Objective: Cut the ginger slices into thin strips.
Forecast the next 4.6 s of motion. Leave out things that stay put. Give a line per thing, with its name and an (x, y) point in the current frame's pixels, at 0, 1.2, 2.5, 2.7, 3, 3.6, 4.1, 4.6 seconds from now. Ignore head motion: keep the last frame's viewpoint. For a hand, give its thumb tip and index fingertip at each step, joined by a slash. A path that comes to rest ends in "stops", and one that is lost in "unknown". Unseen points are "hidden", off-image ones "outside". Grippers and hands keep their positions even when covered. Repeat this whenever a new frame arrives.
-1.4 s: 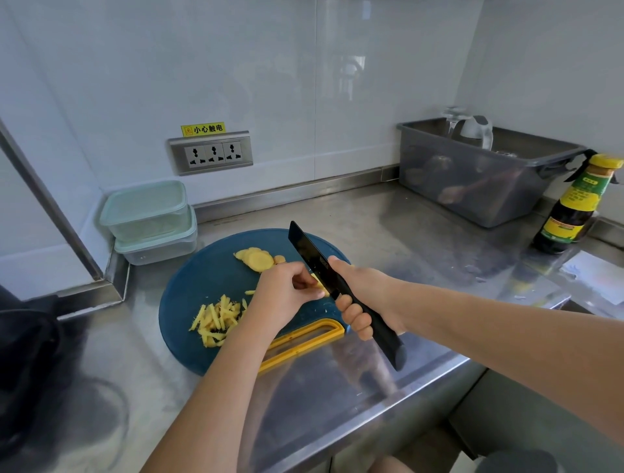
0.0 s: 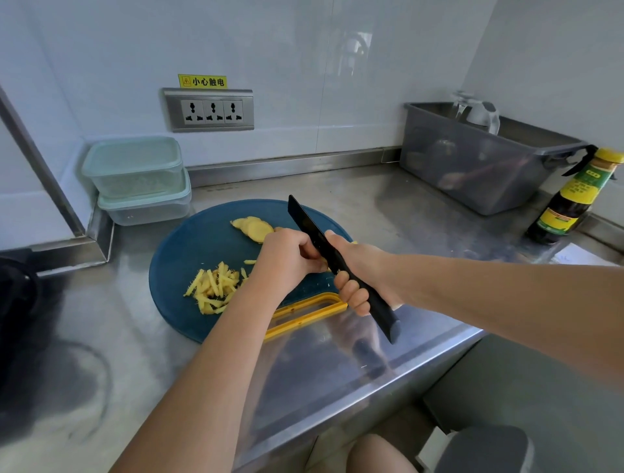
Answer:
black kitchen knife: (336, 262) (333, 252) (324, 244) (332, 250) (336, 258) (318, 244) (339, 262) (343, 252)
right hand: (323, 230)/(345, 274) (336, 244)/(323, 218) (331, 239)/(318, 213) (338, 241)/(327, 215) (342, 249)/(329, 219) (326, 260)/(315, 215) (344, 258)/(332, 231) (348, 240)/(332, 219)

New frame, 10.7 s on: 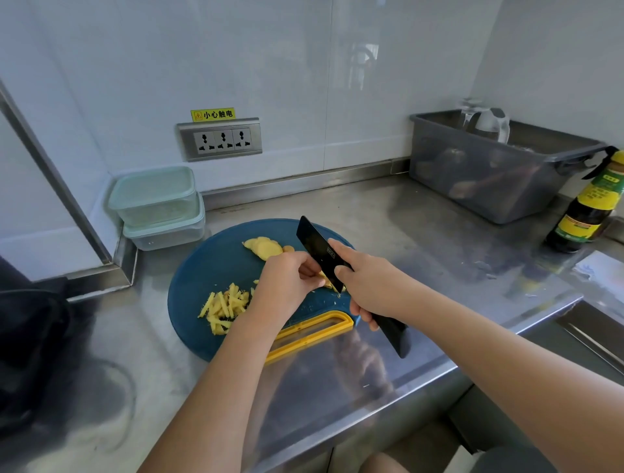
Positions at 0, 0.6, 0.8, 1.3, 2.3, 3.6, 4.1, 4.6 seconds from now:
black kitchen knife: (339, 273) (336, 273) (336, 274) (330, 272) (331, 268) (329, 274) (328, 270) (315, 257)
left hand: (324, 279)/(323, 271) (324, 275)/(323, 271) (323, 273)/(322, 270) (320, 273)/(318, 273) (321, 268)/(323, 262) (319, 278)/(316, 277) (321, 284)/(316, 282) (318, 279)/(313, 274)
right hand: (340, 266)/(327, 238) (337, 266)/(324, 238) (336, 267)/(324, 239) (333, 270)/(320, 239) (333, 273)/(319, 240) (336, 276)/(326, 242) (335, 277)/(327, 235) (315, 269)/(312, 225)

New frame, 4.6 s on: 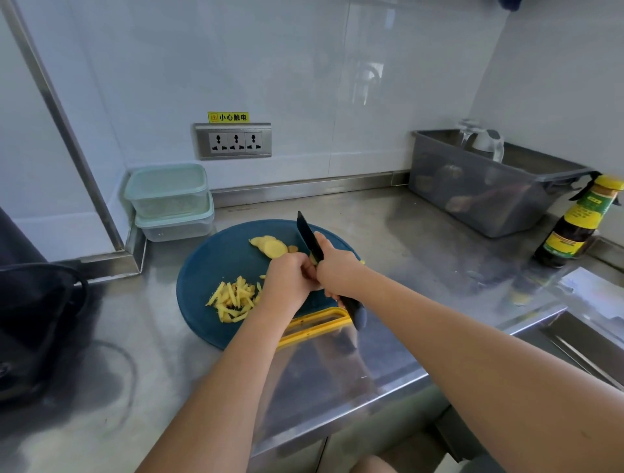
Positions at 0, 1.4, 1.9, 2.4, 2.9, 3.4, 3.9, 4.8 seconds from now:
black kitchen knife: (319, 257) (337, 272) (341, 277) (340, 277) (341, 280) (332, 279) (339, 273) (348, 277)
left hand: (321, 277)/(316, 272) (350, 291)/(329, 284) (339, 298)/(332, 293) (338, 291)/(334, 286) (339, 291)/(328, 288) (337, 290)/(327, 290) (330, 278)/(324, 272) (349, 296)/(338, 277)
right hand: (318, 267)/(317, 226) (340, 272)/(332, 244) (344, 277)/(331, 250) (345, 280)/(331, 248) (346, 282)/(332, 251) (341, 290)/(329, 247) (345, 273)/(333, 242) (347, 279)/(340, 244)

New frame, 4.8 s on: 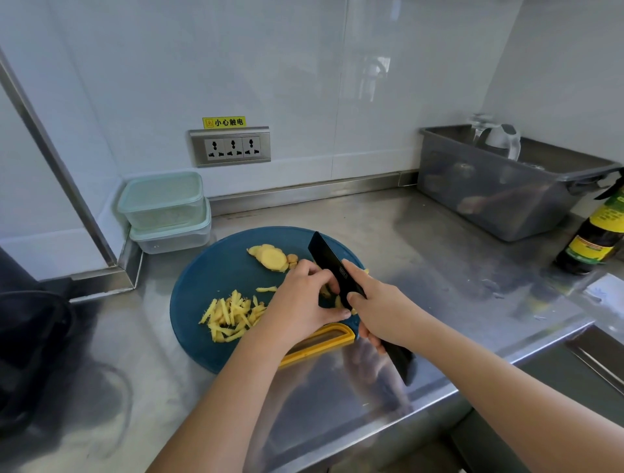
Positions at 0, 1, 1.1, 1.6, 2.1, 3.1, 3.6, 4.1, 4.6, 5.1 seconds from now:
black kitchen knife: (350, 291) (362, 275) (362, 278) (366, 280) (354, 290) (355, 286) (357, 306) (364, 330) (372, 331) (374, 332)
stack of ginger slices: (337, 301) (335, 302) (335, 303) (333, 303) (323, 289) (325, 296) (311, 305) (320, 315) (322, 311) (322, 309)
left hand: (351, 311)/(339, 291) (351, 309)/(340, 299) (351, 309)/(341, 299) (349, 309)/(340, 298) (320, 289)/(314, 280) (328, 277)/(307, 283) (314, 294)/(308, 299) (314, 310)/(313, 321) (314, 311)/(315, 318) (314, 309)/(316, 316)
right hand: (348, 293)/(341, 255) (362, 272)/(348, 240) (360, 276)/(349, 241) (365, 279)/(351, 241) (352, 289)/(343, 248) (354, 281)/(343, 240) (357, 302)/(341, 259) (361, 321)/(341, 277) (372, 322)/(346, 281) (373, 324)/(350, 282)

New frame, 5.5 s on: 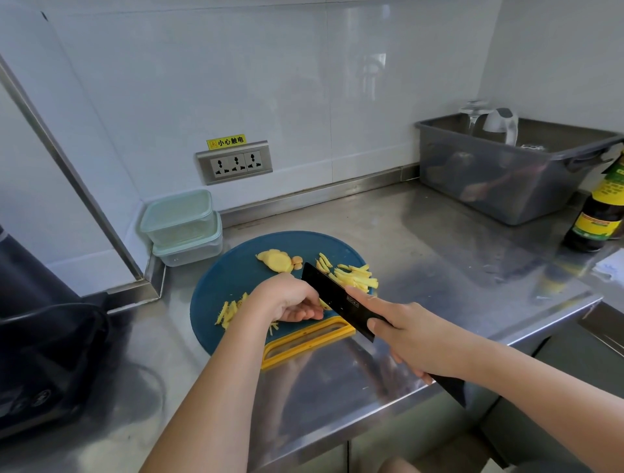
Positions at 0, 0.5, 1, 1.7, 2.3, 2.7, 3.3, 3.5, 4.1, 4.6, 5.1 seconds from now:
black kitchen knife: (367, 321) (362, 326) (361, 322) (382, 338) (368, 324) (393, 288) (398, 292) (393, 298) (393, 295) (391, 304) (385, 310)
left hand: (317, 303)/(320, 310) (318, 305)/(320, 309) (318, 307)/(319, 310) (319, 308)/(318, 313) (321, 308)/(320, 312) (314, 303)/(315, 311) (331, 300)/(329, 292) (304, 299)/(307, 292) (340, 298)/(344, 291) (329, 307)/(332, 290) (323, 310)/(326, 304)
right hand: (365, 314)/(342, 276) (360, 322)/(335, 282) (360, 318)/(335, 278) (383, 339)/(351, 288) (371, 323)/(343, 281) (393, 287)/(371, 246) (397, 288)/(374, 247) (393, 295)/(368, 254) (393, 291)/(369, 252) (390, 298)/(359, 261) (382, 301)/(347, 268)

